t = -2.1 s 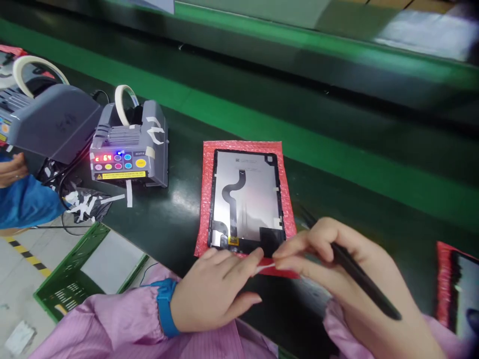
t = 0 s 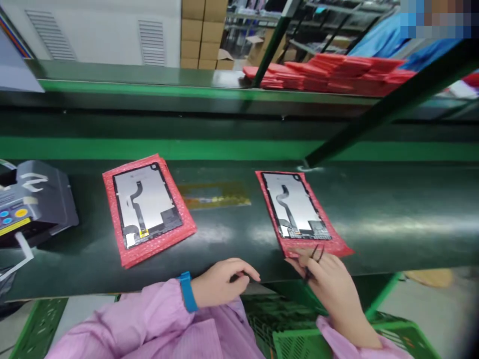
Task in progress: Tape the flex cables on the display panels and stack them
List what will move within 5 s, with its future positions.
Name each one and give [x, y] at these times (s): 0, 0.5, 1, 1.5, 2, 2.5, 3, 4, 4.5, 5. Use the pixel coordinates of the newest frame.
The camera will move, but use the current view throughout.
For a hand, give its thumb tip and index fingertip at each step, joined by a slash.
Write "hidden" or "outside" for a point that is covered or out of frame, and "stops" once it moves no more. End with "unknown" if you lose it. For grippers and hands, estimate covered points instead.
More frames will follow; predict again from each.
black tweezers: [311, 265] [329, 304] [298, 239] [240, 207] [237, 207] [176, 220] [160, 219] [169, 216] [157, 207] [127, 184]
display panel on red bubble sleeve: [295, 208] [290, 238] [145, 189] [140, 199] stops
white tape strip: [24, 245] [24, 245] [24, 245] [24, 245] [21, 242] [93, 236] [100, 234] [130, 243] [135, 230] [108, 200]
left hand: [246, 280]/[257, 282] [279, 236]/[277, 226] [131, 202]/[126, 182] [85, 226]/[85, 221] [29, 247]/[45, 253] [109, 245]/[116, 236] [122, 239]/[125, 230] [132, 247]/[143, 235] [148, 269]/[160, 235] [118, 236]/[130, 230]
right hand: [290, 256]/[294, 266] [302, 289]/[327, 315] [321, 231]/[267, 230] [221, 199]/[230, 204] [220, 199]/[230, 208] [154, 216]/[169, 226] [138, 218]/[153, 226] [151, 211]/[159, 216] [128, 215]/[163, 209] [105, 200]/[133, 188]

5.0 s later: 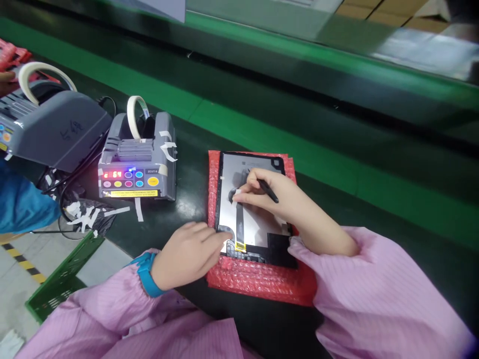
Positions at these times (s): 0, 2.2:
left hand: [221, 245]/[230, 240] [287, 239]/[302, 229]

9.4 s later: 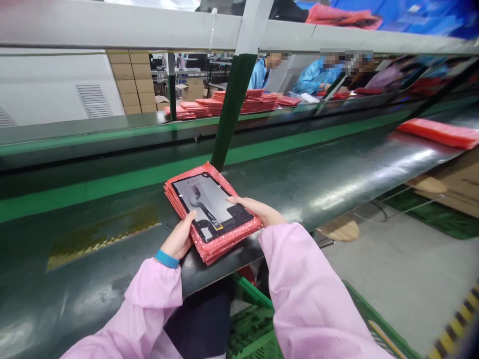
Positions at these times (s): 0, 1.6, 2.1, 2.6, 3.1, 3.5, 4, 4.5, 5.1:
black tweezers: hidden hidden hidden [146, 253] [145, 243] [144, 237] [84, 260] [89, 280] [131, 290]
display panel with flex cable: hidden hidden [370, 357] outside [43, 253] [58, 265] [63, 259] [65, 274] [48, 288]
red bubble sleeve: hidden hidden outside outside [65, 291] [66, 284] stops
display panel on red bubble sleeve: [210, 203] hidden [207, 215] stops
clear sheet with yellow tape pieces: [101, 236] [101, 236] [101, 236] [101, 236] [101, 236] [101, 236] [101, 236] [101, 236] [127, 251]

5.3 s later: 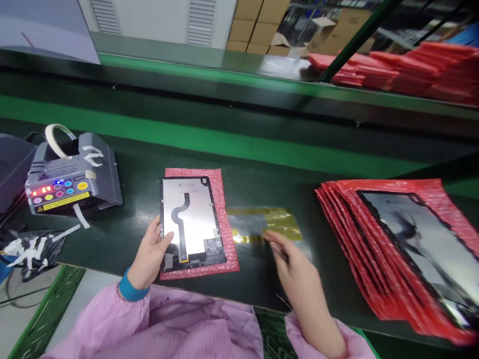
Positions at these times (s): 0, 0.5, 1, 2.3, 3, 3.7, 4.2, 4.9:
black tweezers: [278, 249] [302, 239] [307, 254] [213, 278] [211, 277] [212, 277] [207, 275] [187, 216]
white tape strip: [81, 216] [81, 216] [81, 213] [154, 261] [148, 265] [150, 265] [179, 274] [169, 221]
left hand: [177, 229]/[167, 213] [92, 222]/[105, 221] [93, 219]/[91, 226] [162, 269]/[170, 252] [164, 268]/[169, 247] [163, 268]/[173, 253] [170, 292]/[180, 299] [171, 245]/[176, 233]
right hand: [273, 249]/[268, 235] [298, 257]/[296, 235] [281, 237]/[287, 240] [192, 262]/[200, 275] [189, 261]/[196, 274] [190, 260]/[199, 270] [168, 280]/[197, 277] [162, 217]/[187, 214]

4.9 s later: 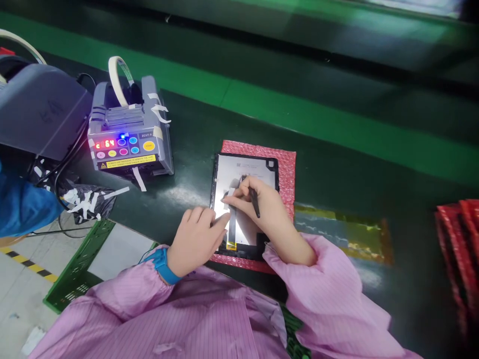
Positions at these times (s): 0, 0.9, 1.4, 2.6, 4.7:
black tweezers: [254, 201] [277, 190] [260, 200] [380, 273] hidden
display panel on red bubble sleeve: outside outside outside outside [301, 222]
white tape strip: [227, 202] [238, 195] [229, 201] hidden hidden
left hand: [220, 228]/[227, 215] [223, 233]/[233, 219] [221, 232]/[232, 219] [257, 284]/[272, 284] [284, 242]/[250, 188]
right hand: [220, 196]/[247, 198] [239, 188]/[265, 186] [224, 203]/[249, 196] [342, 241]/[364, 260] unknown

